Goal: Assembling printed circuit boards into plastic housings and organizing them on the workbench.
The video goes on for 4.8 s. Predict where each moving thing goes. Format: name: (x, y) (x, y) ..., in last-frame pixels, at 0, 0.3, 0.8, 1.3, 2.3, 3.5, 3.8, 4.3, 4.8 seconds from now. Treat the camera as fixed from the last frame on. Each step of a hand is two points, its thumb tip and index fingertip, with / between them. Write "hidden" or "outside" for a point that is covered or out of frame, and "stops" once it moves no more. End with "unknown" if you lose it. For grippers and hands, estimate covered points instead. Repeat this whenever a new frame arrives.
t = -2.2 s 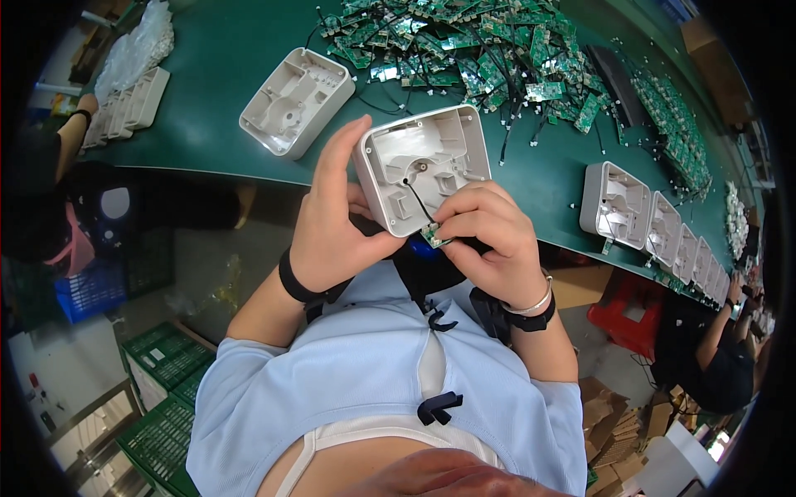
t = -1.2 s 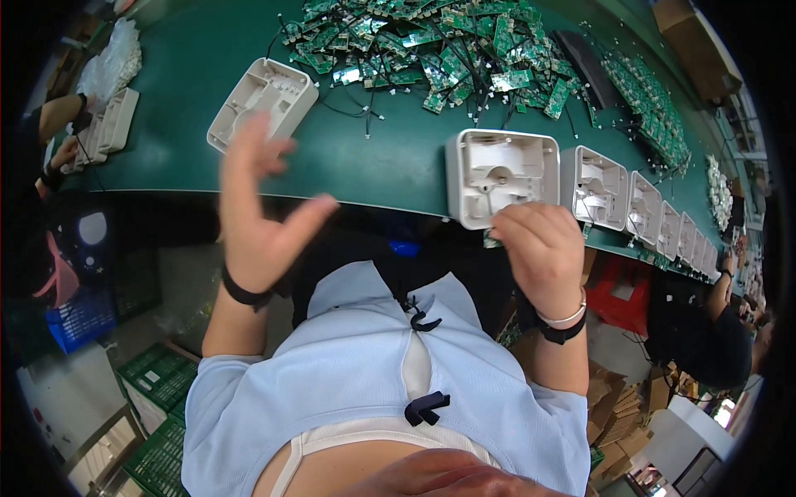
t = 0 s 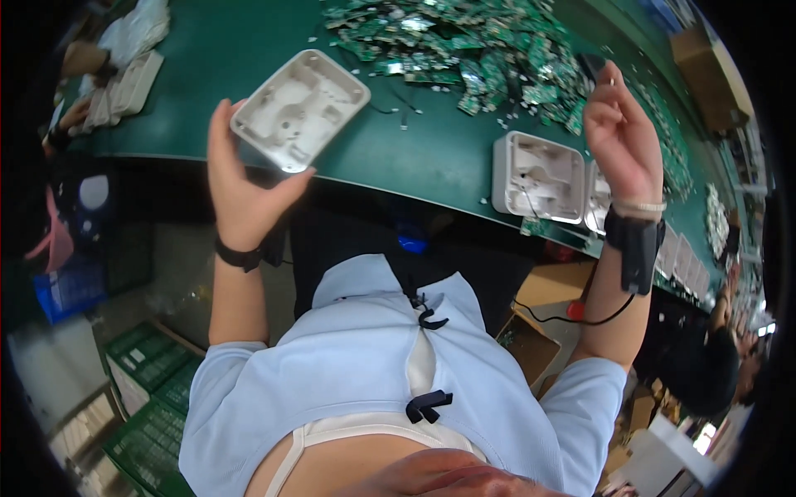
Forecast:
white plastic housing: (300, 111) (333, 146) (340, 147) (337, 154) (337, 148) (340, 138) (342, 134) (424, 156) (472, 159)
small circuit board with cable: hidden (508, 65) (415, 109) (404, 121) (369, 205) (348, 200) (350, 189) (385, 219) (418, 209)
left hand: (305, 166)/(230, 101) (328, 206)/(272, 122) (340, 213)/(291, 124) (349, 221)/(295, 127) (337, 214)/(291, 121) (325, 204)/(285, 116) (325, 199)/(286, 113) (356, 208)/(353, 102) (381, 196)/(391, 106)
right hand: (623, 83)/(608, 65) (522, 101)/(502, 80) (363, 169)/(363, 157) (357, 181)/(354, 174) (404, 207)/(387, 193) (357, 194)/(347, 171) (363, 186)/(354, 163) (404, 218)/(397, 205) (552, 201)/(589, 182)

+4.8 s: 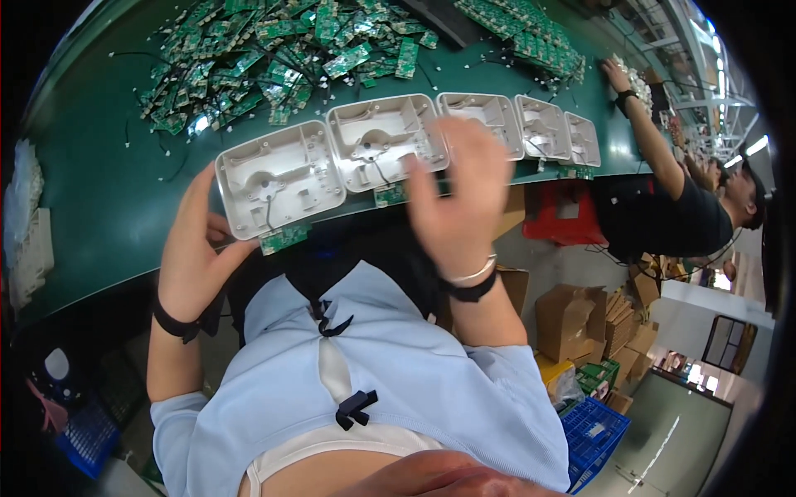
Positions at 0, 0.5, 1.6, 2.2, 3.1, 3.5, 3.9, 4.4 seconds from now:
white plastic housing: (280, 180) (318, 181) (546, 130) stops
white plastic housing: (544, 128) (547, 129) hidden hidden (638, 145) stops
small circuit board with cable: (285, 239) (304, 243) hidden hidden hidden hidden hidden hidden
black slotted block: (442, 17) (442, 17) (442, 17) (435, 15) (386, 174) stops
left hand: (247, 245)/(216, 160) (262, 245)/(231, 155) (517, 175)/(527, 122) (373, 210)/(391, 179) (350, 235)/(337, 169) (359, 230)/(345, 166) (356, 223)/(345, 158) (363, 223)/(350, 158)
right hand: (405, 164)/(433, 124) (528, 138)/(573, 123) (530, 78)/(537, 57) (465, 34)/(467, 20) (466, 141)/(465, 116) (504, 20)/(513, 28) (550, 1)/(545, 1) (505, 8)/(512, 17)

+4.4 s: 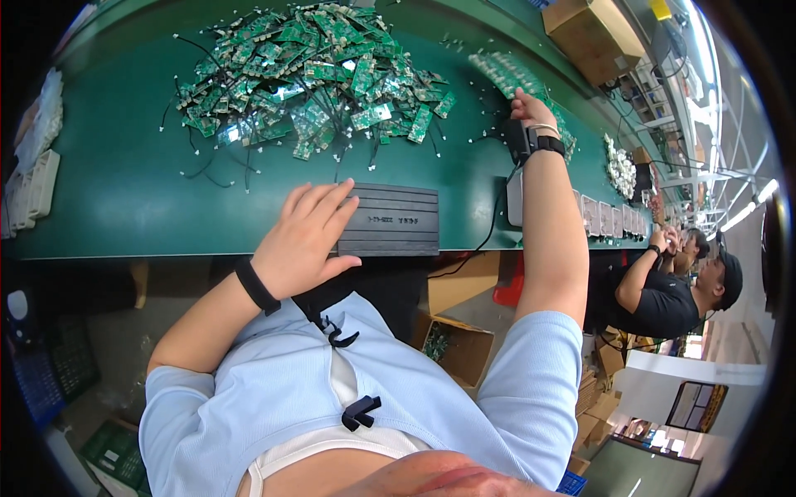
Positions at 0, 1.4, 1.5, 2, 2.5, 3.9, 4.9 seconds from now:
green circuit board panel: (510, 77) (423, 251) (440, 212) (421, 209) (390, 190) (378, 228) (446, 204)
left hand: (352, 261)/(353, 201) (378, 274)/(387, 233) (354, 268)/(363, 229) (339, 267)/(348, 246) (338, 257)/(338, 252) (364, 256)/(383, 235) (339, 271)/(347, 219)
right hand: (511, 85)/(515, 94) (474, 244)/(474, 206) (484, 207)/(486, 180) (467, 203)/(467, 179) (397, 185)/(426, 160) (464, 190)/(440, 168) (478, 194)/(481, 174)

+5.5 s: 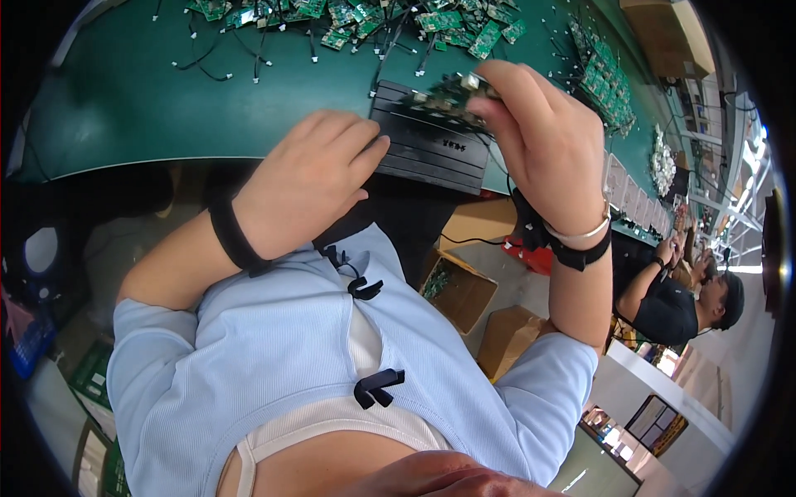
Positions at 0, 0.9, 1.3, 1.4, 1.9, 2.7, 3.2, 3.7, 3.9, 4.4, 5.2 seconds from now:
green circuit board panel: (454, 102) (555, 67) (589, 192) (575, 240) (503, 339) (491, 340) (481, 333) hidden hidden hidden hidden
green circuit board panel: hidden hidden hidden hidden hidden hidden hidden hidden hidden (590, 73) (611, 73)
left hand: (359, 189)/(383, 141) (489, 50)/outside (557, 209)/(550, 190) (548, 247)/(543, 235) (495, 346)/(497, 340) (474, 343)/(478, 329) (460, 326)/(468, 310) (459, 324)/(471, 318) (462, 281)/(490, 269) (347, 172)/(381, 99) (363, 174)/(387, 118)
right hand: (478, 105)/(486, 78) (618, 32)/(612, 27) (643, 188)/(656, 181) (628, 238)/(643, 231) (541, 342)/(547, 340) (519, 355)/(518, 356) (502, 347)/(503, 350) (509, 315)/(507, 309) (568, 285)/(568, 276) (601, 89)/(619, 97) (620, 88)/(624, 99)

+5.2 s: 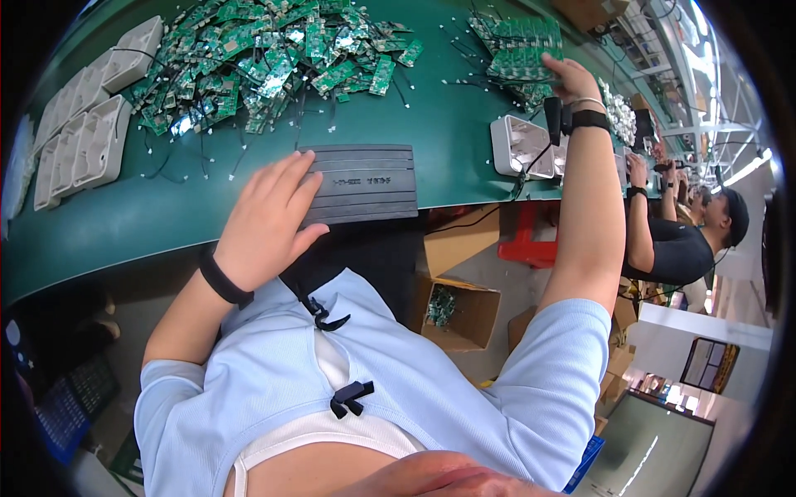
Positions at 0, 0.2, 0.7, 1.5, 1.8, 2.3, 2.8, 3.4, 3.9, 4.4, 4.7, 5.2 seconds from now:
black slotted block: (358, 183) (358, 183) (363, 184) (362, 181) (359, 182) (359, 180) (362, 183) (334, 189) (334, 189) (334, 189) (350, 180) (350, 181)
green circuit board panel: (525, 50) (572, 28) (614, 38) (464, 133) (397, 133) (360, 130) (375, 98) (398, 137) (369, 238) (385, 261) (415, 198) (419, 238)
left hand: (315, 229)/(316, 177) (314, 229)/(316, 177) (329, 240)/(343, 191) (323, 230)/(329, 206) (319, 229)/(328, 206) (318, 229)/(329, 206) (322, 226)/(330, 207) (355, 247)/(361, 174) (328, 275)/(351, 250) (327, 271)/(342, 218) (311, 253)/(319, 204) (350, 271)/(363, 225)
right hand: (537, 60)/(548, 69) (596, 44)/(585, 42) (623, 57)/(618, 49) (506, 107)/(508, 70) (416, 115)/(397, 84) (375, 121)/(347, 92) (376, 47)/(379, 31) (448, 168)/(433, 133) (431, 213)/(419, 141) (412, 277)/(431, 238) (449, 198)/(462, 176) (452, 240)/(485, 207)

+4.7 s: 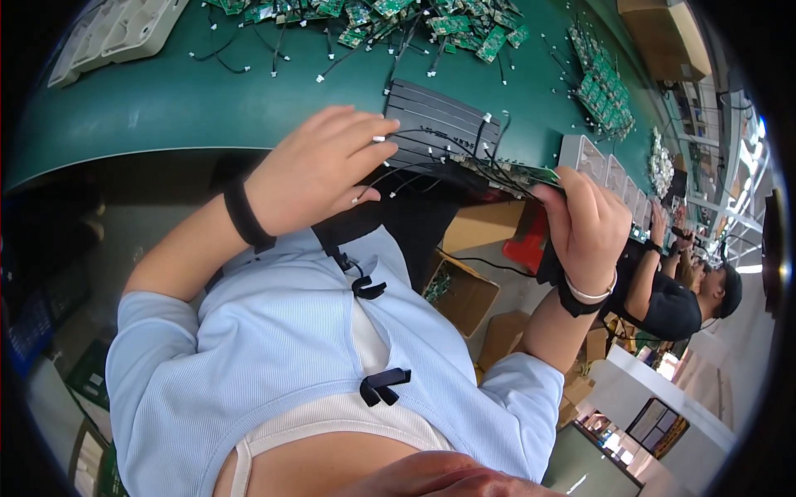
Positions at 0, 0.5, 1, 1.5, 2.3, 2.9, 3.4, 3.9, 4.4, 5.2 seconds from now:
green circuit board panel: (504, 175) (522, 220) (491, 170) (454, 149) (536, 116) (539, 324) (490, 333) (478, 322) (486, 332) hidden
left hand: (362, 194)/(397, 145) (410, 227)/(441, 183) (407, 201)/(399, 193) (364, 190)/(380, 175) (364, 208)/(384, 168) (547, 297)/(544, 293) (473, 335)/(488, 314) (468, 318)/(476, 299) (465, 327)/(460, 314) (478, 298)/(495, 286)
right hand: (534, 187)/(557, 172) (545, 231)/(586, 213) (516, 182)/(536, 165) (473, 169)/(481, 126) (583, 93)/(579, 84) (576, 319)/(573, 311) (519, 340)/(519, 339) (508, 334)/(505, 337) (508, 341)/(502, 343) (504, 274)/(508, 266)

